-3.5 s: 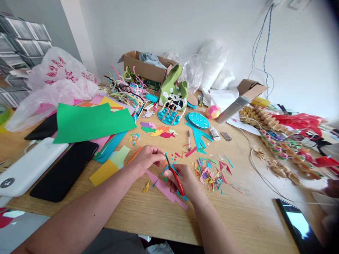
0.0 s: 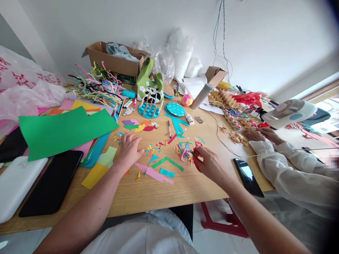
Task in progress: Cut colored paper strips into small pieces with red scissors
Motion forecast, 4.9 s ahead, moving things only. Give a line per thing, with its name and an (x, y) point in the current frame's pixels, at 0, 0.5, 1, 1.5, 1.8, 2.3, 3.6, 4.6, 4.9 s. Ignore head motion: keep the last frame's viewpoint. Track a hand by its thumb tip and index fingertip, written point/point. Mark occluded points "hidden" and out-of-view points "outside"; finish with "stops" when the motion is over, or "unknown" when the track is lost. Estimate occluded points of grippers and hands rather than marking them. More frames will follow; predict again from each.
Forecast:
red-handled scissors: (195, 155) (184, 171) (183, 170) (188, 168) (193, 169) (169, 162) (158, 154) (169, 143) (168, 145)
green paper strip: (175, 164) (175, 164) (175, 164) (181, 153) (183, 156) (157, 156) (138, 132) (155, 145) (156, 148)
left hand: (142, 149)/(142, 139) (140, 145)/(141, 136) (142, 144)/(145, 137) (149, 153)/(154, 157) (152, 163)/(158, 168) (158, 156)/(158, 153) (136, 133)/(135, 133) (153, 146)/(151, 145) (156, 152)/(156, 151)
right hand: (196, 156)/(195, 156) (186, 170)/(184, 171) (185, 169)/(183, 171) (190, 168)/(189, 169) (192, 166)/(194, 170) (173, 164)/(169, 166) (161, 160)/(156, 159) (161, 141)/(165, 141) (158, 146)/(163, 144)

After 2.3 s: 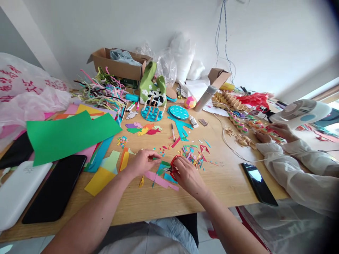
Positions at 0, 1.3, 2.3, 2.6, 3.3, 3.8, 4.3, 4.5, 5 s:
red-handled scissors: (173, 167) (161, 159) (173, 147) (171, 149) (170, 153) (171, 150) stops
green paper strip: (160, 161) (141, 136) (159, 149) (159, 152) (157, 155) (158, 152) (157, 152) (154, 158) (152, 150)
left hand: (161, 160)/(161, 158) (138, 137)/(137, 137) (156, 150)/(154, 149) (159, 156)/(159, 155) (161, 156)/(159, 159) (161, 154)/(159, 158) (159, 156)/(161, 158) (159, 158)/(158, 157) (156, 151)/(155, 150)
right hand: (177, 168)/(173, 171) (164, 165)/(159, 163) (164, 145)/(168, 144) (161, 150)/(166, 148) (159, 154)/(164, 151) (161, 152)/(165, 150) (161, 155)/(165, 152) (163, 151)/(167, 149) (161, 154)/(166, 151)

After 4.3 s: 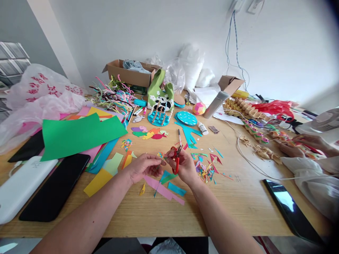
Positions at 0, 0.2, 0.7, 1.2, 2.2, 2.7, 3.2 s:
red-handled scissors: (177, 158) (179, 156) (177, 156) (176, 158) (205, 193) (209, 197) (209, 197)
green paper strip: (162, 157) (158, 164) (156, 155) (154, 150) (151, 159) stops
left hand: (163, 161)/(165, 164) (163, 163)/(162, 163) (160, 155)/(159, 154) (160, 156)/(160, 156) (159, 183)/(155, 185) unknown
right hand: (165, 160)/(170, 157) (168, 156)/(172, 155) (165, 159)/(171, 156) (167, 155)/(169, 157) (210, 195)/(208, 200) (205, 175)/(205, 173) (195, 179)/(194, 173)

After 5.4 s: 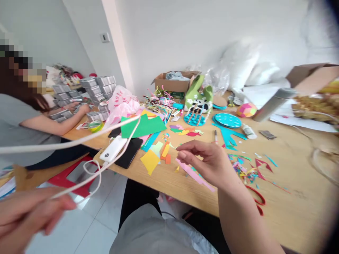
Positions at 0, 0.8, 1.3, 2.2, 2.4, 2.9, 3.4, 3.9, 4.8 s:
red-handled scissors: (254, 197) (254, 197) (254, 197) (254, 197) (246, 197) (251, 194) (203, 150) (189, 154) (192, 153)
white charging cable: hidden (98, 104) (108, 137) (139, 146) stops
right hand: (178, 154)/(176, 155) (251, 175)/(241, 173) (239, 192)/(235, 188) (232, 180)/(229, 177) (258, 203)/(246, 193) (264, 207)/(255, 200) (197, 150)/(203, 152) (190, 153)/(190, 155) (195, 153)/(194, 154)

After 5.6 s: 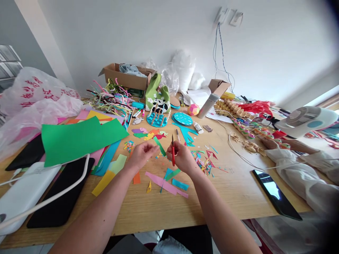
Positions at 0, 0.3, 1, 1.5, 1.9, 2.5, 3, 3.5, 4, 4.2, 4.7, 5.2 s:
red-handled scissors: (173, 151) (171, 153) (176, 152) (165, 164) (166, 164) (166, 164) (166, 164) (167, 162) (165, 164) stops
green paper strip: (159, 146) (155, 147) (157, 148) (148, 143) (149, 144) (148, 146) (149, 146) (149, 143) (147, 145) stops
left hand: (159, 147)/(156, 151) (164, 154)/(160, 157) (162, 154)/(160, 155) (157, 147)/(155, 148) (156, 149)/(155, 149) (157, 149)/(155, 149) stops
right hand: (169, 154)/(170, 153) (164, 156)/(167, 155) (165, 153)/(169, 155) (154, 162)/(163, 167) (155, 161)/(163, 169) (155, 162)/(164, 169) (155, 160)/(163, 170) (157, 156)/(163, 169) (154, 161)/(161, 170) stops

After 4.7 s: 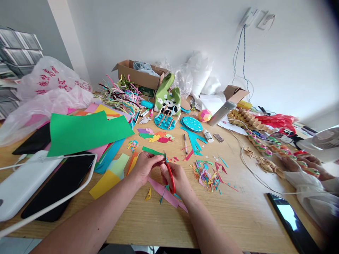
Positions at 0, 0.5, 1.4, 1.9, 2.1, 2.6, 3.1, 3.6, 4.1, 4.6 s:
green paper strip: (153, 151) (154, 148) (154, 148) (156, 147) (157, 147) (161, 147) (162, 147) (165, 146) (167, 147) (171, 150)

